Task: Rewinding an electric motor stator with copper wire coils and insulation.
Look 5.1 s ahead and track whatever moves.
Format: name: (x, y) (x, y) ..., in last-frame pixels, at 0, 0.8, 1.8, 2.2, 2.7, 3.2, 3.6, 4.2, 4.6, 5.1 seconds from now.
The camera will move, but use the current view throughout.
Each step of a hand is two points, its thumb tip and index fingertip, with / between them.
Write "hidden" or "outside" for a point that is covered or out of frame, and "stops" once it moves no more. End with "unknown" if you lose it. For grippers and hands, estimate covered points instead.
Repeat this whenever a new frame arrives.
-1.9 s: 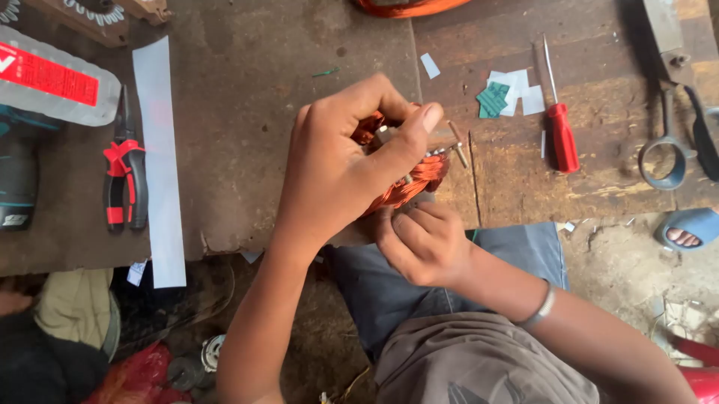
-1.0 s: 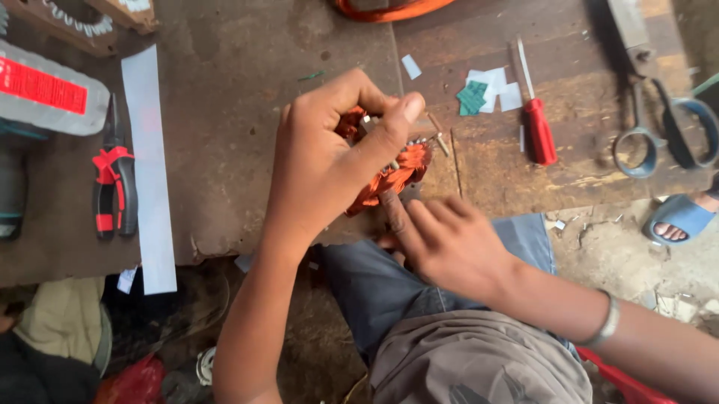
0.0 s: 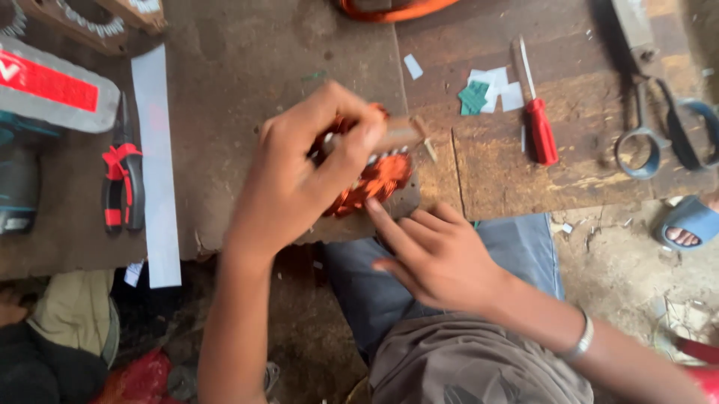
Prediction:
motor stator with copper windings: (365, 160) (370, 208) (409, 153) (387, 168) (408, 158) (404, 151) (391, 152) (368, 165) (361, 164) (367, 155)
red-handled screwdriver: (538, 117) (538, 117) (504, 246) (454, 237) (445, 229) (425, 221) (409, 219) (383, 214) (388, 209) (390, 209)
left hand: (371, 128)/(369, 136) (404, 199)/(413, 177) (464, 164)/(395, 117) (388, 123)/(369, 126) (438, 117)/(398, 138) (433, 102)/(391, 130) (418, 98)/(372, 129) (403, 162)/(355, 98) (371, 130)/(333, 96) (382, 126)/(361, 118)
right hand: (383, 258)/(381, 205) (401, 246)/(397, 209) (505, 252)/(505, 231) (464, 262)/(455, 228) (460, 254)/(448, 222) (449, 261)/(429, 223) (414, 252)/(402, 197) (379, 261)/(417, 274) (413, 236)/(446, 265) (420, 252)/(461, 271)

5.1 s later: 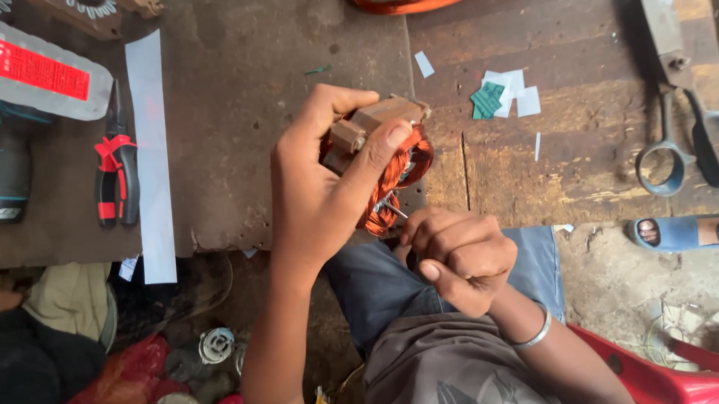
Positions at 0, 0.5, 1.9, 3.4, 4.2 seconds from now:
motor stator with copper windings: (379, 155) (387, 153) (417, 170) (401, 168) (408, 159)
red-handled screwdriver: (400, 213) (401, 208) (472, 254) hidden hidden
left hand: (397, 125)/(373, 113) (410, 157)/(380, 124) (462, 158)/(427, 136) (439, 160)/(399, 136) (428, 152)/(411, 125)
right hand: (428, 257)/(469, 278) (417, 253)/(456, 276) (511, 322)/(537, 331) (425, 242)/(455, 269) (430, 227)/(463, 264)

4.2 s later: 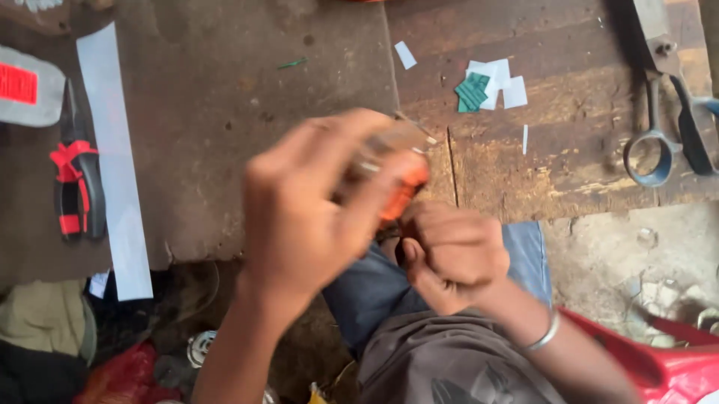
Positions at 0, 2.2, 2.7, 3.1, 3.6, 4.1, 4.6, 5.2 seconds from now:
motor stator with copper windings: (388, 166) (354, 201) (354, 201) (354, 201) (354, 201) (352, 190) stops
small copper wire coil: hidden hidden (504, 317) (518, 310) (557, 258) (557, 235) (542, 245) (477, 234)
left hand: (408, 158)/(390, 128) (585, 403)/(551, 315) (413, 305)/(427, 311) (444, 296)/(455, 314) (303, 263)/(236, 221) (302, 193)/(318, 173) (300, 147)/(321, 160) (336, 180)/(344, 159)
right hand: (416, 232)/(452, 268) (671, 346)/(666, 339) (586, 322)/(581, 319) (512, 315)/(559, 263) (482, 265)/(499, 195) (438, 226)/(423, 158) (415, 235)/(417, 159) (424, 262)/(429, 236)

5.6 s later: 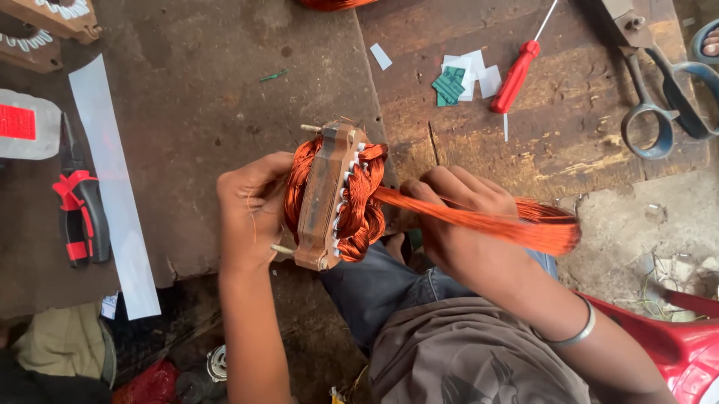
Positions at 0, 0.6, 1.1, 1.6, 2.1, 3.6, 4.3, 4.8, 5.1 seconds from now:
small copper wire coil: (472, 219) (458, 200) (452, 200) (427, 190) (434, 176) (445, 189) (444, 197) (446, 215) (457, 218)
left hand: (300, 177)/(305, 156) (316, 200)/(313, 178) (316, 202)/(305, 181) (274, 204)/(273, 197) (304, 213)/(299, 186) (304, 206)/(294, 184) (309, 208)/(299, 187) (297, 230)/(291, 214) (282, 261)/(280, 253)
right hand: (423, 218)/(408, 188) (402, 213)/(399, 195) (398, 210)/(393, 180) (382, 201)/(386, 179) (381, 203)/(388, 187) (395, 215)/(390, 196) (410, 229)/(379, 194) (461, 310)/(440, 291) (553, 110)/(493, 86)

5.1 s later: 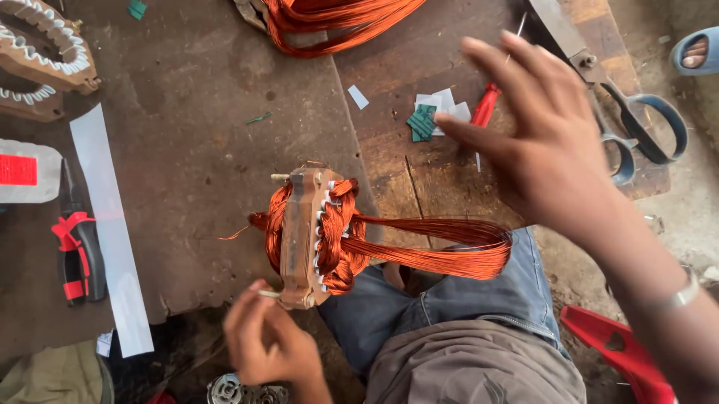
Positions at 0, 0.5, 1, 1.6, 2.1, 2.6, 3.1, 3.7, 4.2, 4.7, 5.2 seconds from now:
small copper wire coil: (418, 245) (418, 245) (418, 245) (418, 245) (418, 245) (418, 245) (422, 232) (424, 224) (418, 222) (417, 219) (420, 229)
green insulation paper piece: (421, 122) (480, 173) (492, 165) stops
white insulation paper piece: (460, 112) (460, 112) (460, 112) (491, 218) (427, 307) hidden hidden hidden hidden hidden hidden
left hand: (268, 293)/(266, 285) (335, 310)/(333, 302) (386, 299)/(385, 290) (389, 299)/(388, 287) (425, 314)/(421, 299) (292, 308)/(287, 297) (311, 242)/(295, 215) (312, 245)/(300, 215) (303, 235)/(294, 212) (290, 225)/(287, 208) (266, 222)/(282, 221)
right hand: (506, 141)/(449, 123) (496, 225)/(475, 185) (503, 205)/(486, 156) (519, 240)/(504, 221) (452, 308)/(441, 301) (409, 267)/(399, 249) (371, 242)/(362, 210) (366, 246)/(368, 229) (375, 246)/(365, 221) (365, 236)/(366, 216) (363, 241)/(361, 223)

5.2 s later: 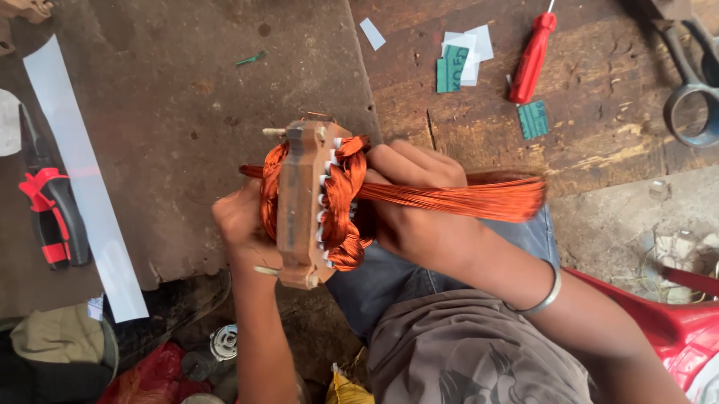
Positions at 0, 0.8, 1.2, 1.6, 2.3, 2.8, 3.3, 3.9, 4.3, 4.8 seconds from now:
motor stator with copper windings: (309, 203) (306, 203) (308, 191) (313, 186) (332, 184) (324, 184) (333, 186) (320, 191) (316, 194) (316, 196)
small copper wire coil: (438, 196) (433, 209) (435, 204) (399, 198) (430, 243) (411, 254) (412, 254) (388, 242) (382, 242) (379, 249)
left hand: (258, 182)/(276, 181) (259, 186)/(271, 195) (273, 220)/(264, 212) (292, 247)/(288, 198) (250, 144)/(273, 113) (264, 179)/(302, 130) (276, 195)/(306, 148) (270, 195)/(301, 158) (298, 202)/(308, 164) (297, 194)/(310, 167)
right hand: (369, 208)/(368, 187) (396, 231)/(368, 199) (400, 266)/(390, 247) (441, 207)/(428, 167) (430, 216)/(423, 199) (417, 209)/(421, 193) (400, 219)/(399, 207) (397, 209)/(390, 200) (384, 217)/(380, 206) (380, 215)/(383, 204)

